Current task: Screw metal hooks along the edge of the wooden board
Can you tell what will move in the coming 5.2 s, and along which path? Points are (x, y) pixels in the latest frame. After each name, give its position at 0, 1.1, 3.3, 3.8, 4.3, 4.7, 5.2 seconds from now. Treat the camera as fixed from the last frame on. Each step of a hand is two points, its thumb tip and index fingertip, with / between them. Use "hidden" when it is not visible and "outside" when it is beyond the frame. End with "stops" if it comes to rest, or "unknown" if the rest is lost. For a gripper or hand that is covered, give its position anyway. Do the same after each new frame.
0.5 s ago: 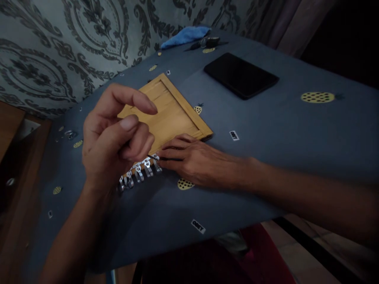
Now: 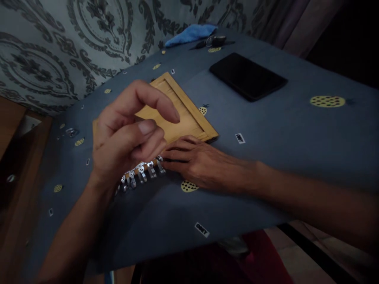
yellow and black screwdriver: hidden (124, 136) (136, 129) stops
silver metal hook: hidden hidden (73, 136) (76, 146) (58, 147) (65, 175) (161, 220)
left hand: (161, 125)/(180, 118) (100, 86)/(111, 98) (75, 137)/(72, 133) (75, 149)/(72, 143) (53, 154)/(61, 148) (47, 181)/(63, 178) (150, 203)/(156, 203)
right hand: (173, 170)/(161, 169) (177, 158)/(163, 157) unknown

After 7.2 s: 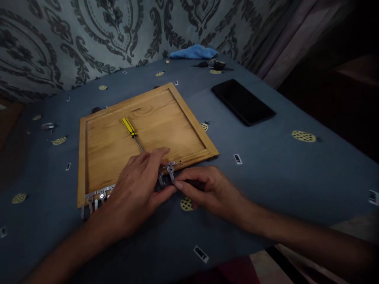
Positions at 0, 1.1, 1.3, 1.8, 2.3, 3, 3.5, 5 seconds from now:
right hand: (175, 182)/(179, 198) (195, 183)/(178, 174) (193, 183)/(177, 175) (193, 183)/(177, 174) (193, 184)/(173, 175) (191, 187)/(171, 177) (193, 185)/(172, 176) (195, 183)/(173, 178)

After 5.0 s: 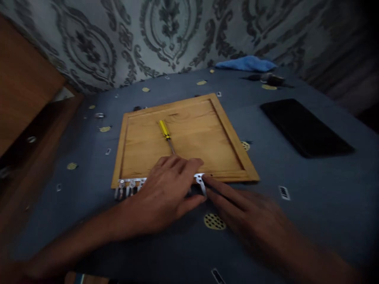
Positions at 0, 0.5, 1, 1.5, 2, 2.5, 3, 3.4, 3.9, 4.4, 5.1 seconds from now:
small metal screw: hidden hidden hidden hidden hidden (199, 163) (211, 173) (211, 173) (211, 173) (209, 169) (207, 169)
left hand: (201, 195)/(202, 171) (122, 137)/(121, 134) (101, 127)/(97, 124) (102, 129)/(99, 125) (148, 146)/(147, 148) (195, 159)/(199, 159) (199, 197)/(206, 164) (196, 192)/(203, 162) (199, 193)/(203, 162) (200, 193)/(202, 163) (200, 194)/(203, 167)

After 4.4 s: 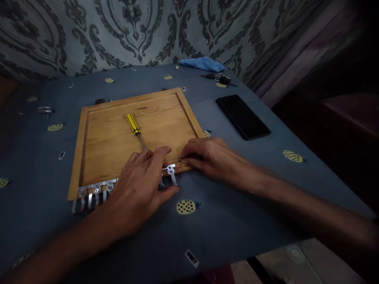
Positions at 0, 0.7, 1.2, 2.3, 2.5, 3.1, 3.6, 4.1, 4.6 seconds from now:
small metal screw: (180, 159) (178, 160) hidden hidden (182, 154) (172, 166) stops
left hand: (173, 183)/(172, 154) (172, 184)/(173, 157) (172, 185)/(174, 158) (171, 185)/(174, 157) (171, 185)/(174, 157) (171, 185)/(173, 164) (171, 184)/(173, 160) (172, 185)/(173, 158) (172, 184)/(173, 154)
right hand: (186, 160)/(182, 162) (182, 157)/(187, 162) (187, 157)/(187, 161) (186, 153)/(186, 159) (188, 152)/(187, 157) (175, 167)/(180, 170) (173, 167)/(172, 169) (167, 167)/(168, 167) (177, 165)/(178, 170)

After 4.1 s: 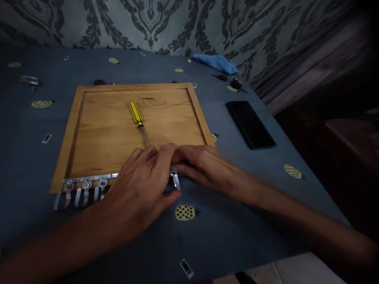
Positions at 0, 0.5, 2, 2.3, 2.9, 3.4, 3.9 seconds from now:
yellow and black screwdriver: (140, 125) (140, 125) (136, 111) (170, 135) (179, 153) (178, 154) (183, 147)
left hand: (173, 187)/(180, 158) (172, 186)/(180, 154) (147, 104)/(138, 85) (186, 119)/(175, 90) (186, 154)/(214, 121) (184, 160)/(205, 128) (197, 151)/(217, 111)
right hand: (170, 167)/(170, 167) (184, 168)/(183, 172) (190, 187)/(171, 179) stops

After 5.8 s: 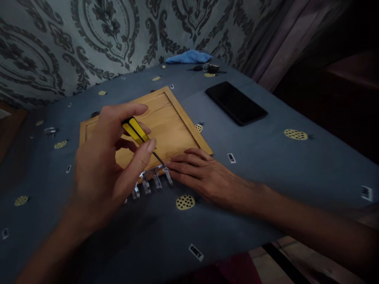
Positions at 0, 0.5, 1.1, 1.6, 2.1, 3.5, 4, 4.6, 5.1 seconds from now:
left hand: (154, 144)/(150, 107) (151, 141)/(147, 113) (153, 143)/(153, 118) (152, 143)/(151, 121) (154, 143)/(155, 120) (158, 143)/(155, 118) (159, 138)/(160, 114) (155, 140)/(158, 113) (151, 140)/(156, 113)

